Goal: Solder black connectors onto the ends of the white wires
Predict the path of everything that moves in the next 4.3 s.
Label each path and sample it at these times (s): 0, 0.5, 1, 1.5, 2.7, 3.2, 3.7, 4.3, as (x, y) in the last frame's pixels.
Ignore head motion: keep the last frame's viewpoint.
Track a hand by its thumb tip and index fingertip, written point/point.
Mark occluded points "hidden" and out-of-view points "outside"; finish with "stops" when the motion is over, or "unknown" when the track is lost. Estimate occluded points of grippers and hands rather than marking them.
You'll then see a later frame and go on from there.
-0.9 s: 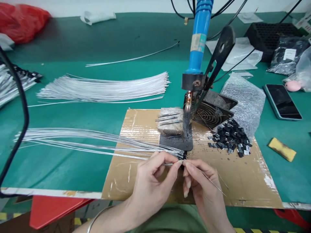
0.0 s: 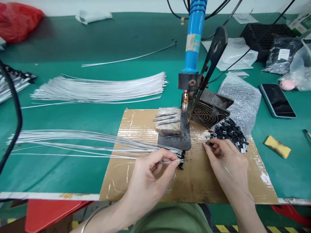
thin silver solder wire: (236, 181) (239, 176) (222, 174) (213, 177) (210, 178) (207, 168) (207, 165) (206, 165)
small bunch of white wires: (97, 155) (97, 154) (100, 154) (100, 151) (103, 144) (105, 138) stops
small black connector: (208, 144) (209, 147) (193, 159) (182, 158) (183, 148) (181, 141) stops
left hand: (175, 160)/(178, 166) (173, 159)/(177, 166) (176, 159)/(177, 164) (178, 160)/(178, 167) (178, 148)/(178, 154) (175, 140)/(177, 145) stops
right hand: (207, 143)/(208, 143) (210, 145)/(208, 145) (193, 153)/(191, 154) (186, 158)/(180, 157) (195, 156)/(196, 166) (190, 148)/(192, 158) stops

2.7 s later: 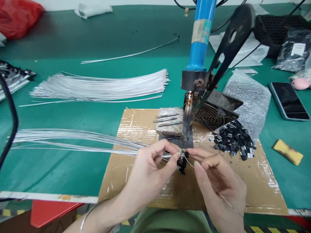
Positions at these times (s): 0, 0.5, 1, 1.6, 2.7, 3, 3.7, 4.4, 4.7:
thin silver solder wire: (215, 190) (212, 178) (211, 175) (211, 175) (212, 178) (212, 179) stops
small bunch of white wires: (97, 150) (99, 143) (99, 143) (98, 143) stops
small black connector: (185, 153) (184, 146) stops
left hand: (179, 154)/(180, 160) (177, 144)/(179, 150) (178, 143)/(180, 149) (178, 144)/(180, 150) stops
right hand: (198, 163)/(199, 175) (192, 154)/(195, 165) (195, 152)/(197, 165) (193, 152)/(196, 164) (193, 154)/(195, 163) (192, 154)/(195, 164) (192, 154)/(194, 163) stops

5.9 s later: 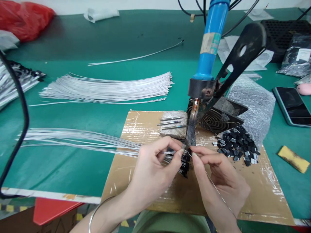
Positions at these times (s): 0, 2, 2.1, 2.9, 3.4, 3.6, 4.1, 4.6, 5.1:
thin silver solder wire: (214, 186) hidden (268, 169) (260, 171) (259, 171) (259, 172) (259, 173) (235, 186) (206, 202)
small bunch of white wires: hidden hidden hidden (85, 112) (86, 113) (89, 115) (87, 114) (80, 130) (97, 138)
left hand: (182, 150)/(185, 157) (143, 103)/(148, 105) (142, 104)/(148, 107) (142, 97)/(141, 102) (142, 101)/(143, 105) (146, 107)/(148, 110) (140, 101)/(144, 104) (140, 152)/(134, 161) (158, 168)/(149, 176)

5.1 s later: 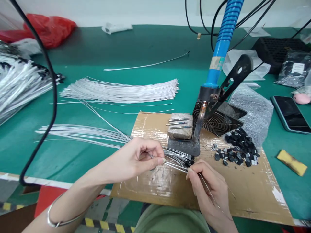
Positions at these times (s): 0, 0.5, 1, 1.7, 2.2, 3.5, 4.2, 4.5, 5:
thin silver solder wire: (210, 192) (211, 192) (226, 185) (216, 178) (216, 177) (213, 176) (215, 177) (216, 178) (217, 174)
small bunch of white wires: (119, 131) (123, 134) (120, 132) (122, 134) (121, 136) (118, 153) (119, 151) (119, 151) (119, 145)
left hand: (168, 161)/(160, 168) (189, 167)/(181, 174) (189, 159)/(182, 164) (187, 161)/(182, 168) (185, 162)/(183, 172) (187, 160)/(185, 167) (190, 162)/(188, 171) (189, 161)/(187, 171) (186, 163)/(187, 172)
right hand: (190, 171)/(190, 184) (192, 172)/(189, 183) (213, 162)/(197, 161) (194, 165)/(189, 166) (195, 165)/(189, 169) (196, 166)/(191, 164) (196, 165)/(192, 166) (197, 164)/(192, 165) (198, 165)/(192, 169)

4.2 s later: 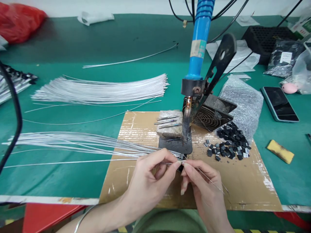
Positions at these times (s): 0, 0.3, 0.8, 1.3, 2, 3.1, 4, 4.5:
thin silver solder wire: (206, 177) (207, 177) (208, 173) (206, 177) (207, 181) (251, 192) (219, 179) (217, 180)
small bunch of white wires: (95, 161) (95, 160) (95, 153) (95, 155) (96, 157) (97, 155) (98, 152) (100, 151)
small black connector: hidden hidden hidden hidden hidden (217, 156) (186, 158) (185, 158)
left hand: (180, 163)/(178, 173) (179, 162)/(178, 172) (176, 163)/(177, 174) (179, 163)/(177, 172) (179, 164)/(178, 172) (176, 159)/(178, 163) (180, 161)/(179, 168) (182, 162)/(182, 170)
right hand: (186, 166)/(182, 167) (187, 165)/(182, 165) (187, 166)/(183, 170) (187, 165)/(182, 166) (189, 165)/(182, 167) (216, 157)/(217, 160) (191, 158)/(187, 159) (189, 157)/(184, 159)

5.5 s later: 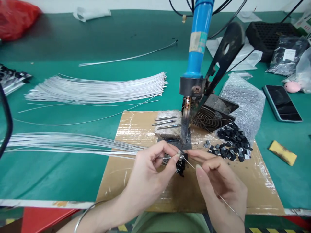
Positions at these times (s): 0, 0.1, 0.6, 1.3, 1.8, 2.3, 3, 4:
thin silver solder wire: (216, 192) (215, 192) (215, 182) (215, 181) (215, 181) (214, 182) (213, 184) (211, 184)
small black connector: (184, 155) (184, 154) (183, 149) stops
left hand: (178, 156)/(179, 163) (178, 154)/(179, 161) (177, 148)/(178, 153) stops
right hand: (198, 166)/(200, 179) (196, 165)/(198, 178) (194, 158)/(197, 169) (193, 158)/(197, 169) (194, 158)/(197, 169) (193, 158)/(196, 169) stops

